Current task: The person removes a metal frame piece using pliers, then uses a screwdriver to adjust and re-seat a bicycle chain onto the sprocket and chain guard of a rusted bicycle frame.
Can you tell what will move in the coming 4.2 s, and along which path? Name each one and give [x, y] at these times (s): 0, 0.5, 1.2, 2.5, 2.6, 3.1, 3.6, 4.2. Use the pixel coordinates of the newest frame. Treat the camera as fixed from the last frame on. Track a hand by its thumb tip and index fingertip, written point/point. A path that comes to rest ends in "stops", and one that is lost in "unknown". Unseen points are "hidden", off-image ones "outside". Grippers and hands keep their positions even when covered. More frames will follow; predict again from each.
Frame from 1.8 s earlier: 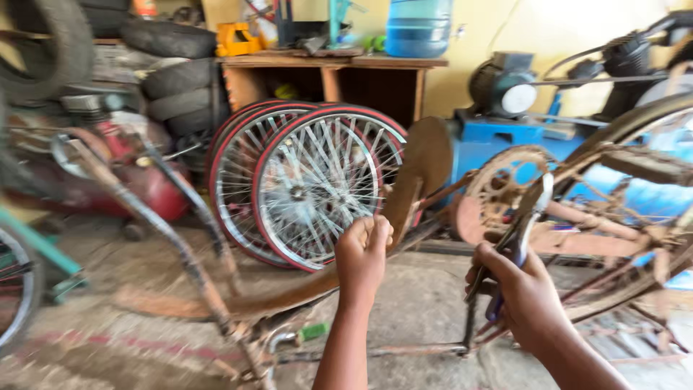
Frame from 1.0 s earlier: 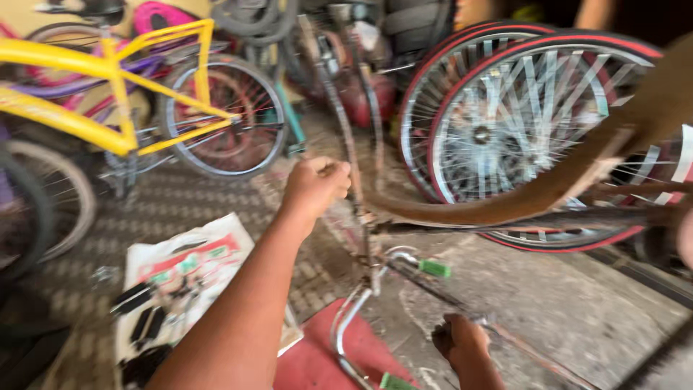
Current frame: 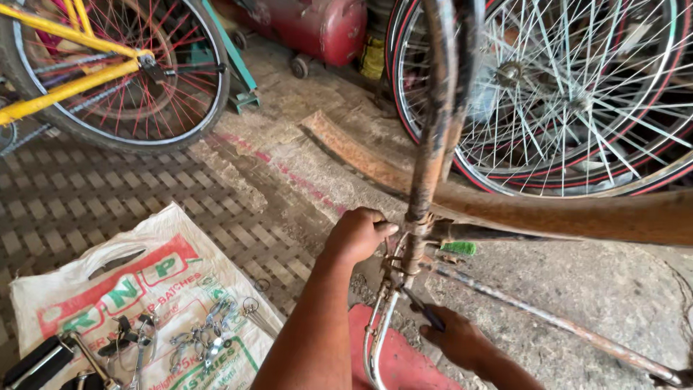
pliers with dark blue handles: [422, 308] [418, 295] [414, 297] [410, 290] [409, 290] [406, 276] [413, 285] [415, 284]
left hand: [395, 227]/[383, 229] [399, 227]/[386, 235] [399, 236]/[383, 241] [409, 235]/[397, 236] [406, 237]/[395, 236] [392, 228]/[379, 240] [396, 227]/[388, 238] [396, 232]/[389, 238]
right hand: [420, 328]/[427, 307] [422, 319]/[425, 309] [423, 324]/[424, 312] [411, 308]/[422, 319] [411, 311]/[419, 316] [415, 302]/[427, 312] stops

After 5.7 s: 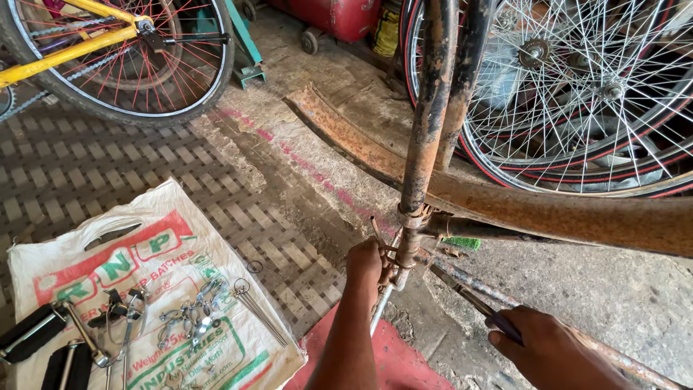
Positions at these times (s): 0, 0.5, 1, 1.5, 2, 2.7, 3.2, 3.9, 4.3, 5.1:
pliers with dark blue handles: [479, 304] [483, 294] [458, 300] [410, 339] [403, 341] [394, 343] [405, 340] [415, 351] [425, 336] outside
short rusty metal rod: [378, 234] [384, 231] [390, 228] [386, 243] [403, 224] [403, 230] [403, 233] [388, 236] [371, 189] outside
left hand: [373, 238]/[383, 252] [383, 236]/[386, 236] [390, 219]/[395, 211] [389, 223]/[380, 235] [389, 214]/[386, 218] [408, 235]/[414, 235] [406, 235]/[401, 233] [391, 226]/[381, 235] [376, 166]/[368, 185] outside
right hand: [490, 332]/[505, 331] [490, 329]/[500, 329] [465, 330]/[470, 324] [419, 365]/[426, 368] [400, 329]/[401, 330] [403, 373]/[408, 374] [400, 371]/[409, 369] [435, 380]/[429, 367] [446, 365]/[447, 349] [587, 336]/[564, 342]

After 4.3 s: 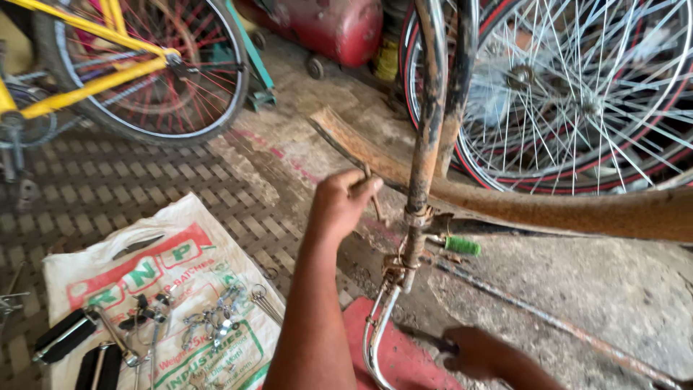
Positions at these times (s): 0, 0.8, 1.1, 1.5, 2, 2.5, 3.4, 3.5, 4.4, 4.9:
pliers with dark blue handles: [431, 339] outside stops
short rusty metal rod: [375, 197] [607, 229] [636, 249] [463, 170] [294, 291] [503, 280] [612, 294] [610, 297] hidden hidden
left hand: [379, 178]/[372, 195] [635, 191]/[581, 204] [668, 188]/[617, 190] [467, 142]/[459, 166] [301, 263]/[299, 266] [486, 264]/[489, 266] [609, 285]/[584, 299] [597, 292]/[579, 300] outside [237, 382]/[227, 373]
right hand: [450, 363]/[451, 350] [532, 291]/[522, 302] [558, 300]/[540, 317] [657, 250]/[636, 253] [566, 280]/[569, 291] [543, 339]/[527, 312] [612, 311]/[598, 290] [606, 315]/[594, 287] [452, 351]/[449, 315] [445, 352]/[433, 304]

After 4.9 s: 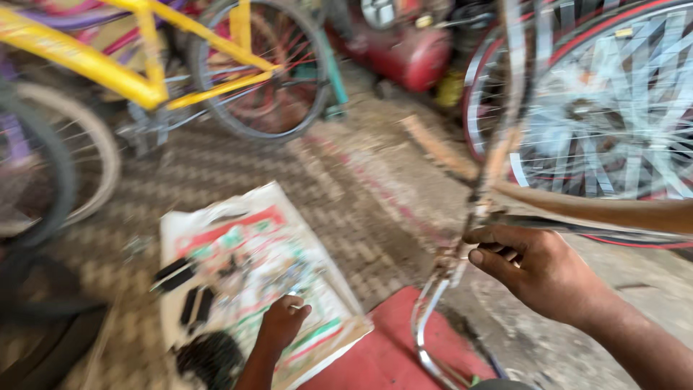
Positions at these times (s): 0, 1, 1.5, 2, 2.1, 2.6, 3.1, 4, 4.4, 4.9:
rusty bicycle frame with rear wheel: [639, 233] [639, 233] [639, 233] outside outside outside outside outside outside outside
left hand: [308, 309]/[299, 304] outside outside outside outside [681, 170]/outside outside outside outside outside/[688, 218]
right hand: [471, 257]/[467, 236] outside outside unknown

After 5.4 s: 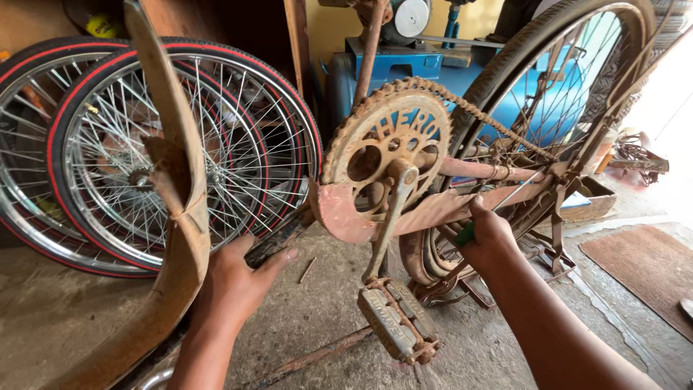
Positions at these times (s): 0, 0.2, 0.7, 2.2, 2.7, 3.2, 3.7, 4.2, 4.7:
green-handled screwdriver: [484, 217] [485, 217] [448, 226] [551, 210] [546, 216] [511, 203] [509, 208] [526, 220] [516, 223]
rusty bicycle frame with rear wheel: [363, 200] [365, 201] [328, 205] [352, 196] stops
left hand: [294, 253]/[250, 239] [285, 260]/[258, 264] [209, 268]/[179, 255] [440, 177]/[430, 179] [438, 180]/[432, 181] [436, 180]/[434, 184] [456, 192]/[438, 192] [472, 182]/[472, 182] [470, 182]/[465, 180]
right hand: [480, 199]/[466, 205] [475, 198]/[462, 205] [433, 212]/[412, 226] [559, 220]/[554, 205] [553, 229]/[551, 212] [544, 235]/[521, 202] [531, 224]/[523, 208] [526, 231]/[530, 213] [522, 238]/[518, 218]

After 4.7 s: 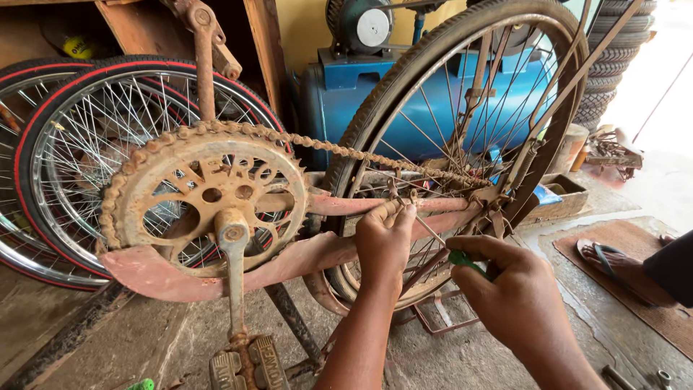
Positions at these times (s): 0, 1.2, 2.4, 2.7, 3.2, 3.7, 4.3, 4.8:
green-handled screwdriver: [449, 250] [458, 247] [455, 242] [446, 240] [462, 233] [460, 237] [469, 240] [457, 248]
left hand: [409, 205]/[408, 202] [406, 210]/[394, 197] [408, 207]/[406, 195] [400, 202]/[398, 197] [400, 199]/[393, 188] [404, 200]/[390, 191] [384, 193]/[393, 205] [385, 198]/[393, 208]
right hand: [454, 266]/[453, 244] [464, 258]/[461, 242] [453, 240]/[443, 224] [459, 252]/[447, 225] [457, 236]/[464, 226] [462, 250]/[476, 225] [480, 246]/[488, 239] [477, 252]/[482, 254]

